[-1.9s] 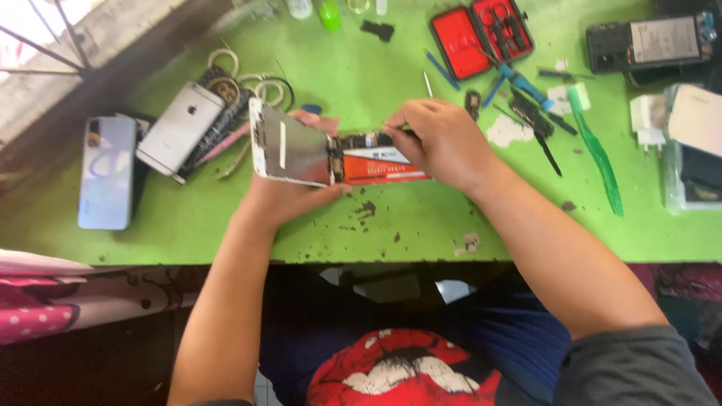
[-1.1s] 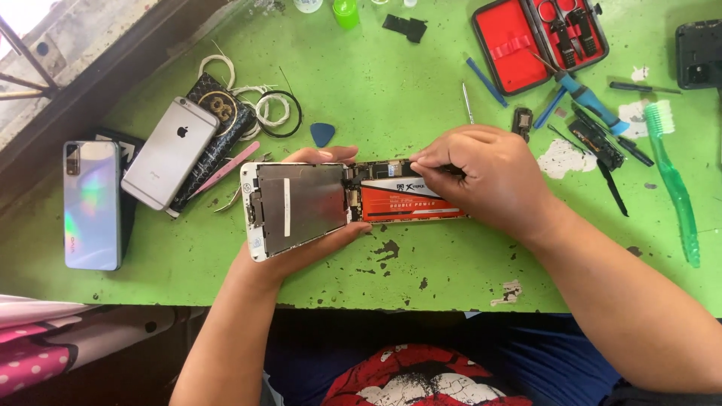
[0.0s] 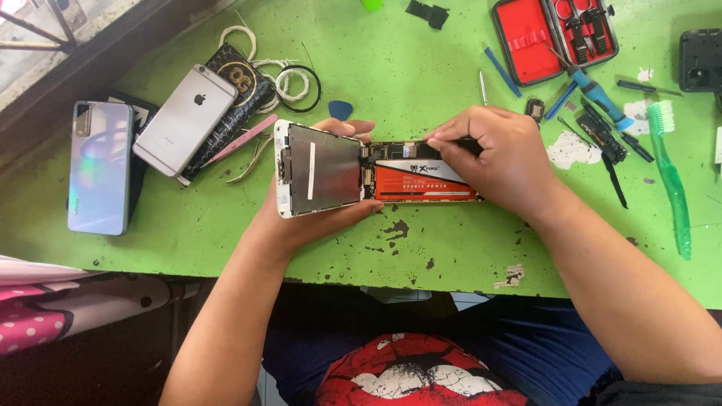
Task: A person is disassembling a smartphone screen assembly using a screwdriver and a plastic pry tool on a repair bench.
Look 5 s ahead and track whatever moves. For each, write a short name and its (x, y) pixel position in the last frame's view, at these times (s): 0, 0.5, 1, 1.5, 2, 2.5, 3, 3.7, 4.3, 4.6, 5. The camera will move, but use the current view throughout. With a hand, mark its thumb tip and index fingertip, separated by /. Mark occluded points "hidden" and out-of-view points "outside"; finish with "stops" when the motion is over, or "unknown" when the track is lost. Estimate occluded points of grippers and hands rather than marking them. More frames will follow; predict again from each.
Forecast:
thin silver metal screwdriver: (483, 90) (483, 90) (483, 90) (483, 90) (483, 90) (483, 90) (483, 90) (480, 106) (509, 91) (496, 118) (478, 127)
left hand: (382, 207)/(349, 138) (384, 206)/(351, 138) (380, 205)/(348, 138) (382, 206)/(348, 138) (385, 205)/(350, 138) (386, 209)/(351, 139) (380, 215)/(353, 138) (376, 212)/(364, 143) (376, 212)/(359, 140) stops
right hand: (436, 138)/(441, 140) (435, 138)/(440, 142) (434, 140)/(440, 154) (435, 135)/(438, 144) (432, 137)/(435, 145) (431, 141)/(435, 147) (551, 136)/(543, 132) (481, 106)/(492, 118) (496, 131)/(492, 108) (475, 139)/(476, 133) (463, 141)/(467, 138)

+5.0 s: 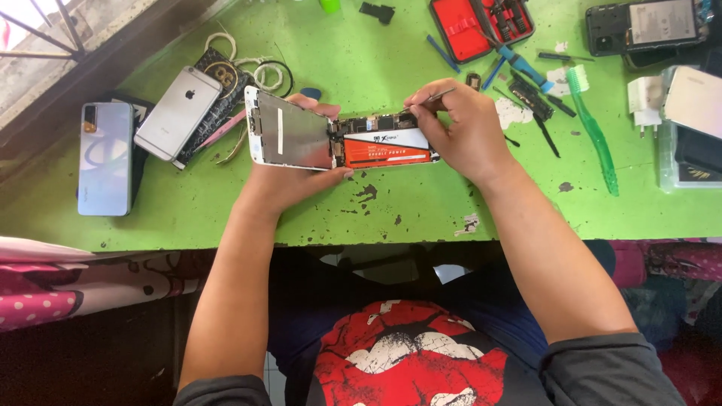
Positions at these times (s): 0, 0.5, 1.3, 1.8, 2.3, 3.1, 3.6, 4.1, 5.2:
thin silver metal screwdriver: (429, 100) (417, 108) (417, 99) (418, 105) (426, 96) (418, 111) (419, 99) (412, 104) hidden
right hand: (413, 109)/(415, 105) (410, 111)/(403, 105) (410, 112)/(410, 106) (412, 114)/(410, 107) (419, 107)/(413, 105) (416, 118)/(407, 120) (415, 112)/(410, 116) (414, 116)/(407, 115) (419, 130)/(404, 128)

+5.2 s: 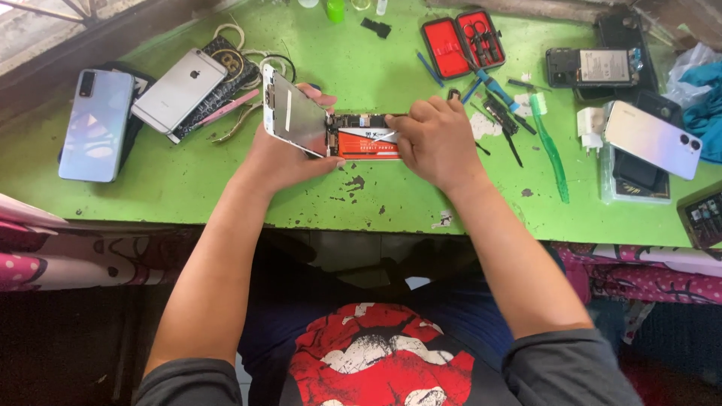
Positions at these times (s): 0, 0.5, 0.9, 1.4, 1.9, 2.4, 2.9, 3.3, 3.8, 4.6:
thin silver metal screwdriver: hidden hidden (459, 99) (447, 104) (435, 100) (430, 103) (439, 99) (439, 101) (446, 102) (445, 104)
left hand: (334, 161)/(314, 95) (341, 162)/(322, 105) (342, 160)/(323, 105) (345, 166)/(326, 104) (340, 163)/(321, 104) (346, 164)/(331, 103) (345, 166)/(330, 105) (346, 166)/(330, 105) (344, 165)/(325, 105) (339, 164)/(324, 104)
right hand: (406, 130)/(392, 128) (460, 90)/(457, 123) (442, 96)/(430, 110) (427, 102)/(426, 113) (418, 100)/(423, 108) (418, 101)/(422, 113) (422, 101)/(428, 112) (422, 99)/(428, 111) (428, 102)/(434, 114) (425, 104)/(423, 117)

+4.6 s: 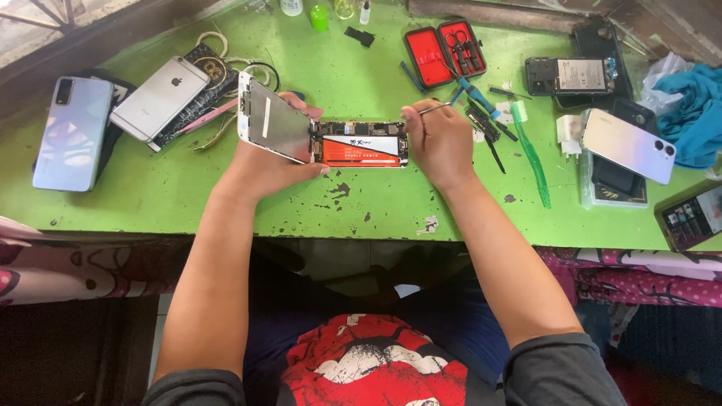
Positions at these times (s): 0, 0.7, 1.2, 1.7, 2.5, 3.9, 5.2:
white smartphone with orange battery: (320, 138) (321, 133) (320, 134) (320, 135) (324, 135) (373, 138) (372, 120)
thin silver metal screwdriver: (426, 111) (414, 109) (410, 115) (439, 110) hidden hidden hidden
left hand: (320, 171)/(303, 110) (322, 170)/(306, 108) (322, 169)/(306, 110) (325, 165)/(302, 109) (330, 174)/(311, 113) (361, 170)/(373, 103) (366, 114)/(273, 59)
right hand: (406, 110)/(405, 124) (393, 111)/(394, 120) (390, 116)/(388, 122) (417, 100)/(405, 105) (402, 147)/(401, 139) (392, 148)/(413, 115) (389, 158)/(404, 102)

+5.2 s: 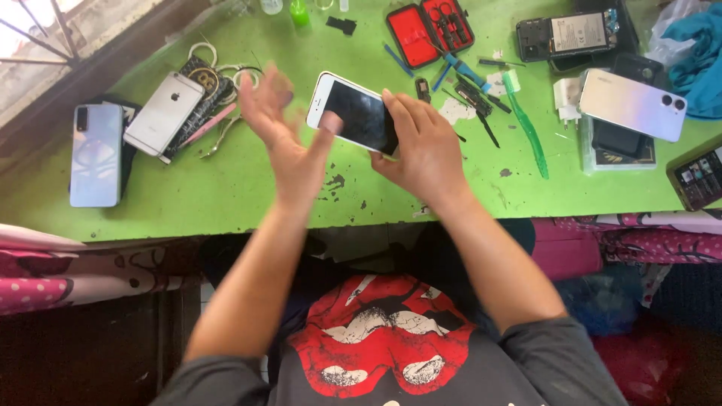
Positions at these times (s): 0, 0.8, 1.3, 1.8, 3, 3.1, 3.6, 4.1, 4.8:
white smartphone with orange battery: (357, 114) (342, 124) (332, 138) (333, 140) (330, 141) (333, 135) (334, 141) (331, 143) (336, 147)
left hand: (340, 115)/(248, 74) (302, 111)/(311, 83) (276, 124)/(307, 92) (280, 120)/(310, 95) (288, 140)/(310, 102) (297, 143)/(319, 97) (319, 183)/(326, 110) (313, 181)/(323, 109) (318, 181)/(334, 113)
right hand: (379, 148)/(383, 94) (340, 169)/(372, 115) (335, 182)/(358, 132) (334, 182)/(355, 134) (342, 181)/(343, 146) (344, 178)/(345, 144) (339, 183)/(333, 152) (347, 182)/(334, 154) (350, 184)/(334, 156)

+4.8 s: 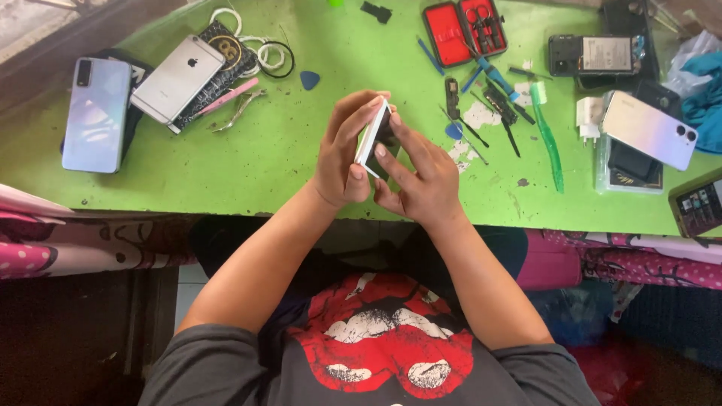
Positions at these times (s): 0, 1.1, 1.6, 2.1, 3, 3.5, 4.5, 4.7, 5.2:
white smartphone with orange battery: (376, 138) (385, 118) (376, 136) (382, 142) (380, 145) (386, 151) (392, 152) (393, 153) (384, 149)
left hand: (357, 171)/(381, 102) (366, 146)/(387, 86) (334, 130)/(351, 120) (363, 139)/(361, 131) (358, 139)/(355, 135) (383, 148)/(379, 143) (397, 154)/(396, 143) (399, 152)/(397, 146) (387, 149)/(383, 146)
right hand: (378, 177)/(371, 147) (378, 164)/(374, 133) (401, 146)/(417, 125) (402, 149)/(404, 140) (392, 152)/(398, 142) (384, 154)/(389, 148) (406, 161)/(401, 149) (405, 162)/(400, 150) (417, 161)/(415, 144)

